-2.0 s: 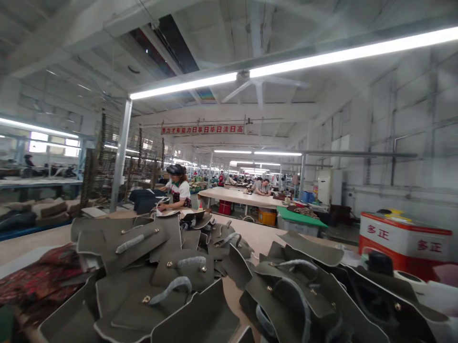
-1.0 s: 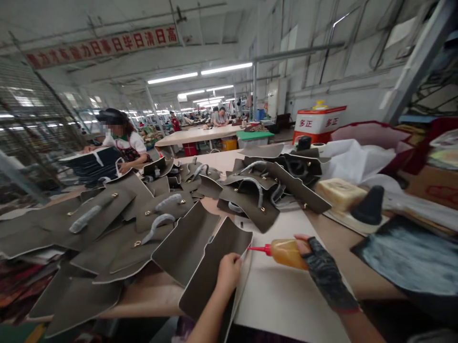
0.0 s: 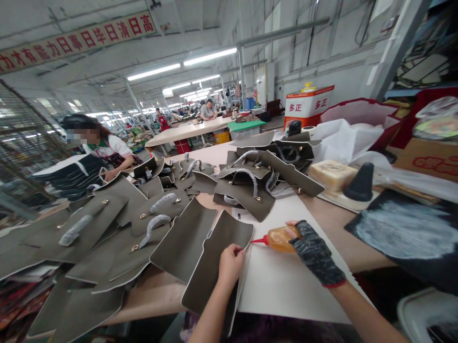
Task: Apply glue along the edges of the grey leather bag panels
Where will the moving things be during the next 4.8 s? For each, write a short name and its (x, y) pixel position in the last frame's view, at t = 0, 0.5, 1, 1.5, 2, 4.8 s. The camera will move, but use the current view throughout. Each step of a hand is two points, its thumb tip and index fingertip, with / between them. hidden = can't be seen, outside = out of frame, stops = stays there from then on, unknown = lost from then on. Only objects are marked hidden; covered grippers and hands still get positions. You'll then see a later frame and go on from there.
glue squeeze bottle with red nozzle: (282, 239) (283, 253) (282, 277) (280, 300) hidden hidden
grey leather bag panel: (216, 264) (218, 265) (219, 265) (219, 264) (219, 265) (279, 149)
left hand: (242, 252)/(245, 254) (243, 253)/(245, 254) (243, 253)/(245, 253) (243, 254)/(246, 254) (245, 264)/(252, 264) unknown
right hand: (290, 232)/(288, 227) (290, 241)/(289, 237) (289, 261)/(287, 257) (286, 281)/(282, 276) unknown

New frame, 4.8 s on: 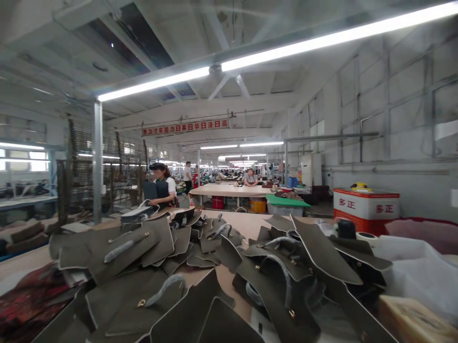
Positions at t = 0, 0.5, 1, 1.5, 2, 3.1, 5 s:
grey leather bag panel: hidden (226, 332) outside outside outside outside outside

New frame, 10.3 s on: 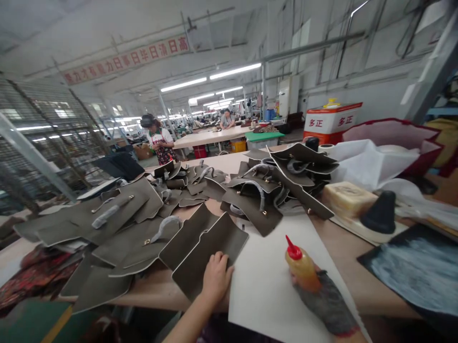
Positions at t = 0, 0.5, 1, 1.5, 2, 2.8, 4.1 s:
glue squeeze bottle with red nozzle: (302, 268) (285, 265) (309, 258) (280, 253) (278, 244) (275, 263) (299, 274)
grey leather bag panel: (208, 257) (209, 254) (215, 261) (217, 258) stops
left hand: (230, 266)/(229, 261) (228, 267)/(227, 265) (236, 264)/(239, 261) (237, 252)/(241, 257) (239, 252)/(241, 257) (240, 253)/(242, 258) (240, 260)/(245, 260)
right hand: (314, 262)/(301, 261) (300, 262)/(300, 253) (319, 252)/(314, 248) (289, 245)/(289, 242) (285, 237)/(285, 235) (283, 253)/(283, 251) (310, 266)/(297, 268)

